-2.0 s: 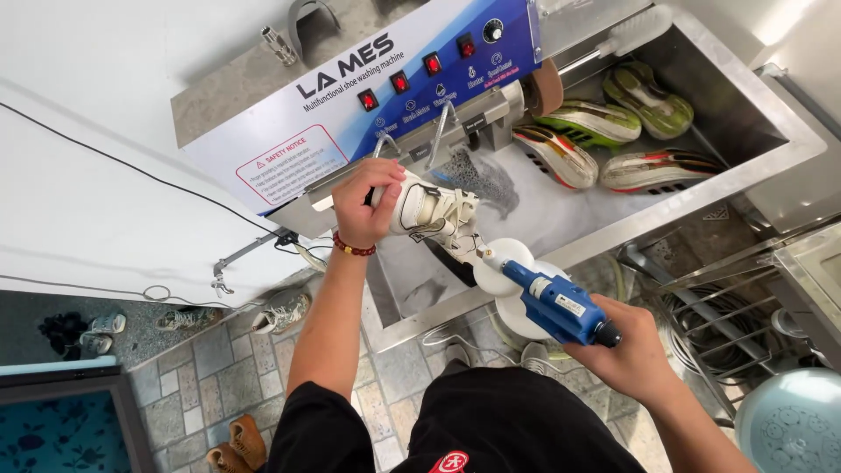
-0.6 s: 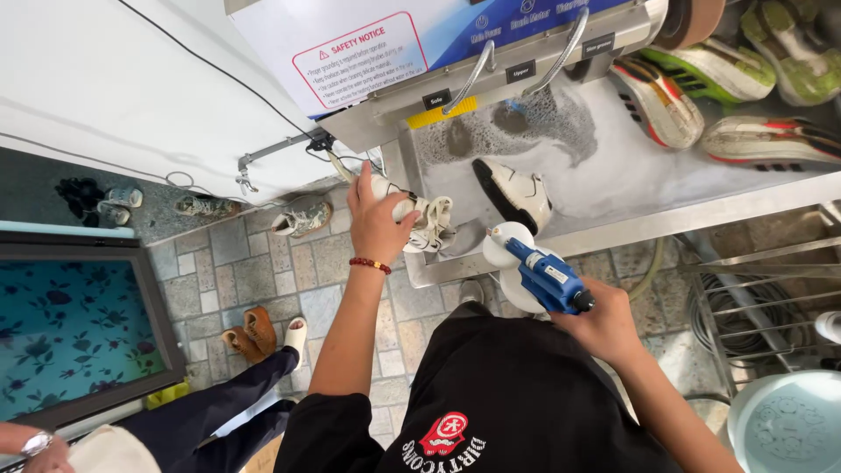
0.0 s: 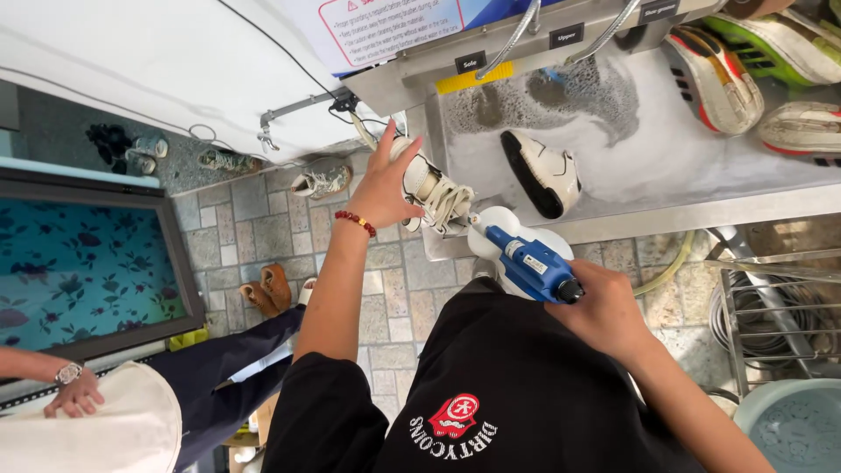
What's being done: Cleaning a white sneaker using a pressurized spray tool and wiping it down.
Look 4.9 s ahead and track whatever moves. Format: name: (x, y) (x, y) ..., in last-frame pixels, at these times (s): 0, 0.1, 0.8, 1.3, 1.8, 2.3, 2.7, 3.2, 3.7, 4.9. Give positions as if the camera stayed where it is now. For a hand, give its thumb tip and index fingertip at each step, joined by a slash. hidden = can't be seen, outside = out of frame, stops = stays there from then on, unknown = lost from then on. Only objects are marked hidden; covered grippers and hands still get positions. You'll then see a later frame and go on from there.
white sneaker with black trim: (431, 189) (430, 188) (426, 189) (425, 191) (428, 191) (426, 193) (427, 198) (476, 135) (497, 107) (274, 235)
blue spray gun with white bottle: (526, 260) (522, 261) (514, 263) (513, 261) (515, 264) (511, 264) (552, 269) (620, 274) (676, 251) outside
left hand: (422, 217)/(421, 139) (422, 218)/(421, 137) (420, 218)/(417, 137) (421, 221)/(417, 140) (421, 223)/(419, 141) (421, 224)/(418, 143) (423, 196)/(391, 146) (452, 130)/(439, 93) (436, 89)/(440, 71) (230, 269)/(243, 237)
right hand: (550, 303)/(551, 265) (549, 304)/(551, 270) (542, 302)/(543, 264) (543, 297)/(544, 266) (543, 302)/(542, 268) (539, 306)/(538, 266) (572, 310)/(583, 279) (621, 312)/(640, 313) (650, 278)/(668, 280) outside

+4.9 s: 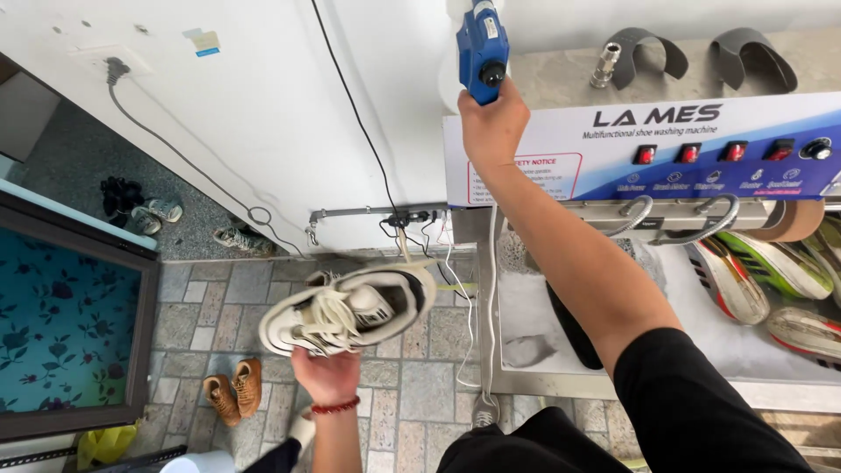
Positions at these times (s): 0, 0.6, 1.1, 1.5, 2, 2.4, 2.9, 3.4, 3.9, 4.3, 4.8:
white sneaker with black trim: (347, 311) (416, 299) (453, 292) (439, 308) (435, 302) (440, 307) (446, 296) (504, 284) (713, 357) (783, 398) (777, 399)
blue spray gun with white bottle: (480, 50) (491, 34) (494, 17) outside outside (545, 2) (530, 24) (517, 87) (517, 87) (517, 87) hidden
left hand: (297, 339)/(314, 307) (359, 300)/(379, 277) (399, 293)/(419, 275) (389, 315)/(408, 294) (389, 315)/(403, 294) (392, 318)/(403, 296) (398, 303)/(414, 283) (474, 269)/(470, 254) (688, 394)/(703, 312) (754, 459)/(780, 420) (734, 401)/(748, 375)
right hand: (469, 93)/(479, 89) (467, 68)/(507, 38) (487, 70)/(492, 69) (498, 37)/(562, 10) (492, 28)/(520, 31) (489, 23)/(526, 34) (467, 66)/(516, 56) (537, 349)/(537, 281) (734, 416)/(756, 381) (800, 454)/(821, 420) (809, 442)/(822, 407)

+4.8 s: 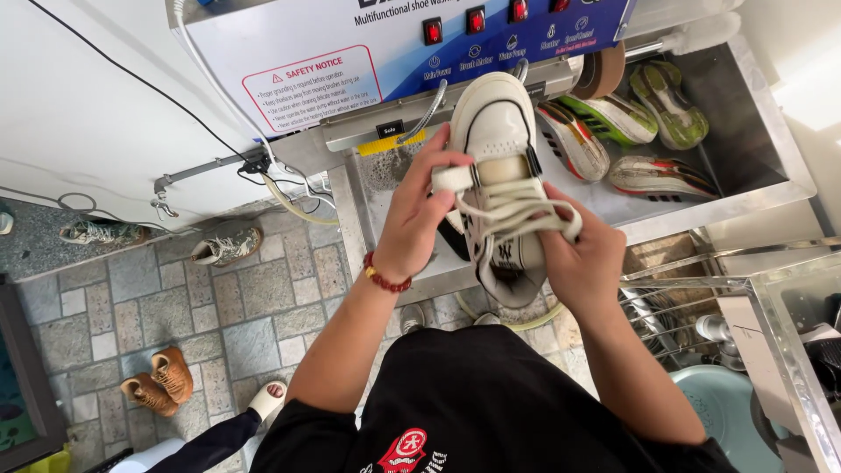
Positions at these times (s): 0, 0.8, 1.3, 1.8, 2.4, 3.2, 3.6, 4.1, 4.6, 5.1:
white sneaker with black trim: (501, 188) (504, 195) (521, 226) (525, 243) (525, 258) (507, 225) (484, 200) (509, 262) (522, 307) (429, 292)
left hand: (450, 197)/(467, 174) (484, 234)/(492, 214) (492, 249)/(490, 228) (484, 242)/(489, 226) (529, 244)/(525, 226) (575, 295)/(586, 274) (506, 220)/(504, 203) (506, 241)/(505, 198) (508, 268)/(509, 253) (426, 247)/(411, 229)
right hand: (540, 215)/(548, 185) (548, 251)/(567, 176) (550, 270)/(550, 245) (554, 223)/(553, 216) (560, 213)/(549, 210) (614, 242)/(586, 244) (512, 235)/(527, 213) (533, 229)/(522, 221) (550, 287)/(565, 268) (452, 236)/(453, 223)

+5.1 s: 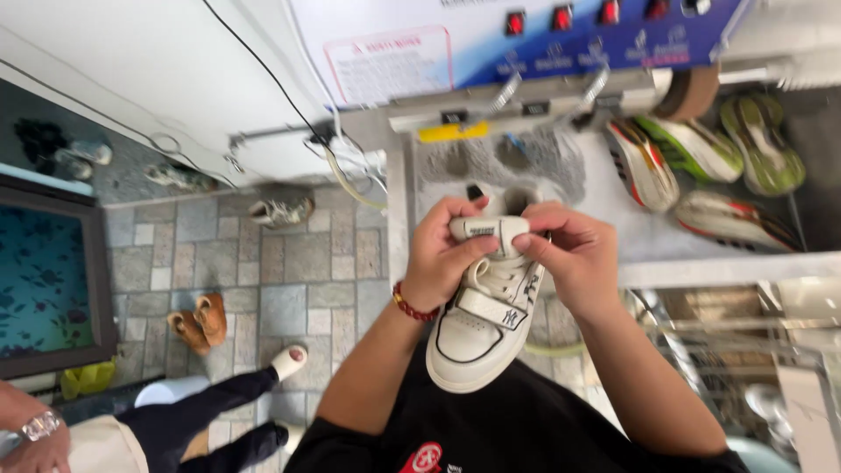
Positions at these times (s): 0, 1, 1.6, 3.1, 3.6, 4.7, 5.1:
white sneaker with black trim: (489, 289) (257, 205) (400, 219) (431, 227) stops
blue spray gun with white bottle: hidden outside (466, 368) (432, 343) (427, 340) (424, 348) (428, 354)
left hand: (494, 246)/(482, 224) (230, 168)/(221, 160) (411, 186)/(406, 178) (435, 212)/(426, 202) stops
right hand: (523, 240)/(527, 227) outside (441, 397)/(458, 386) (414, 384)/(432, 370) (410, 380)/(428, 368) (405, 393)/(428, 380) (409, 406)/(432, 393)

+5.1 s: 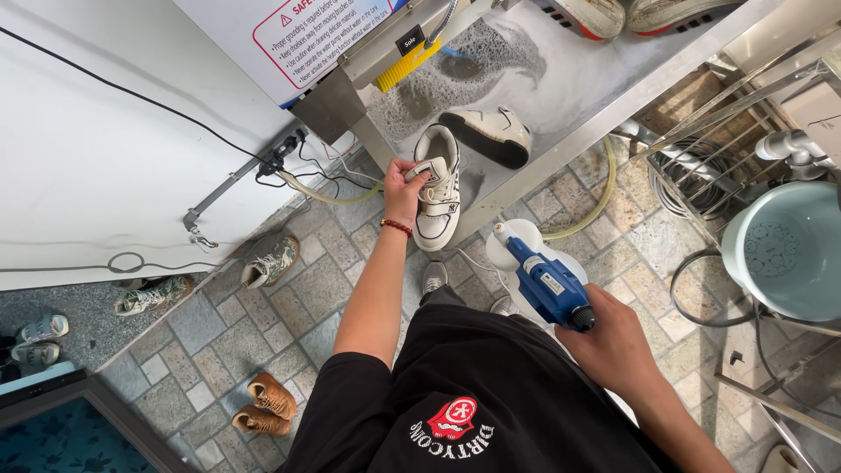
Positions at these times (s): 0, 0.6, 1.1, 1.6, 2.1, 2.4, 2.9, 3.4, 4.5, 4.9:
blue spray gun with white bottle: (541, 277) (541, 274) (536, 271) (533, 268) (544, 271) (540, 269) (539, 270) (535, 267) (533, 265) (556, 267)
left hand: (427, 172)/(414, 165) (428, 172)/(416, 166) (429, 173)/(416, 168) (429, 174)/(417, 168) (428, 174)/(416, 168) (421, 168)/(408, 156) (422, 167)/(408, 157) (423, 169)/(408, 160) (427, 171)/(410, 163) (442, 182)/(430, 162)
right hand: (561, 327)/(569, 304) (560, 324)/(568, 300) (556, 318)/(562, 294) (555, 315)/(560, 290) (561, 317)/(568, 294) (558, 317)/(567, 296) (554, 315)/(566, 294) (552, 315)/(562, 295) (552, 310)/(559, 289) (565, 312)/(573, 286)

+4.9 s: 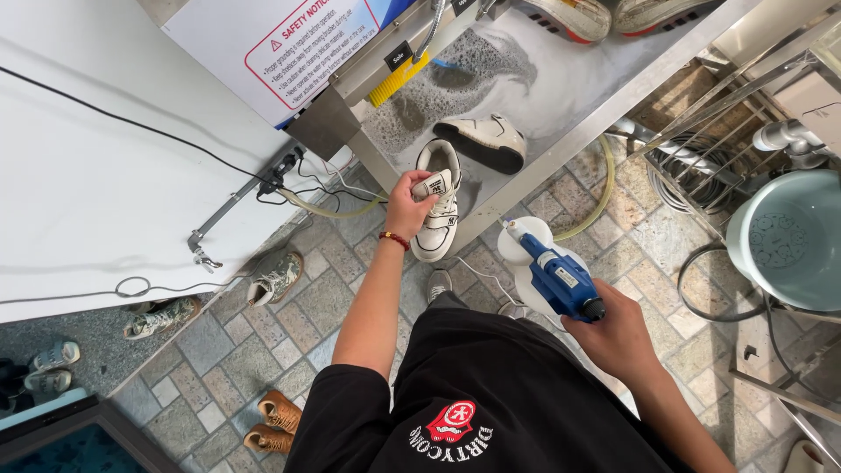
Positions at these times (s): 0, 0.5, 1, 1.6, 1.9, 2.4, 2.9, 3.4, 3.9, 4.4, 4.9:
white sneaker with black trim: (438, 201) (459, 188) (463, 197) (450, 201) (447, 202) (463, 197) (461, 206) (451, 222) stops
blue spray gun with white bottle: (552, 273) (560, 279) (566, 288) (563, 289) (561, 294) (562, 292) (562, 293) (557, 291) (543, 293) (541, 299) (540, 300)
left hand: (438, 195)/(425, 176) (455, 189)/(455, 186) (466, 167)/(472, 164) (444, 185)/(435, 173) (444, 198)/(438, 184) (459, 183)/(449, 178) (450, 178)/(443, 178) (456, 210)/(447, 209) stops
right hand: (564, 318)/(570, 292) (565, 328)/(573, 298) (564, 334)/(571, 306) (563, 333)/(570, 308) (564, 340)/(569, 307) (560, 343)/(568, 324) (559, 341)/(567, 321) (558, 338)/(564, 313) (549, 339)/(553, 312) (546, 343)/(551, 317) (549, 344)/(557, 321)

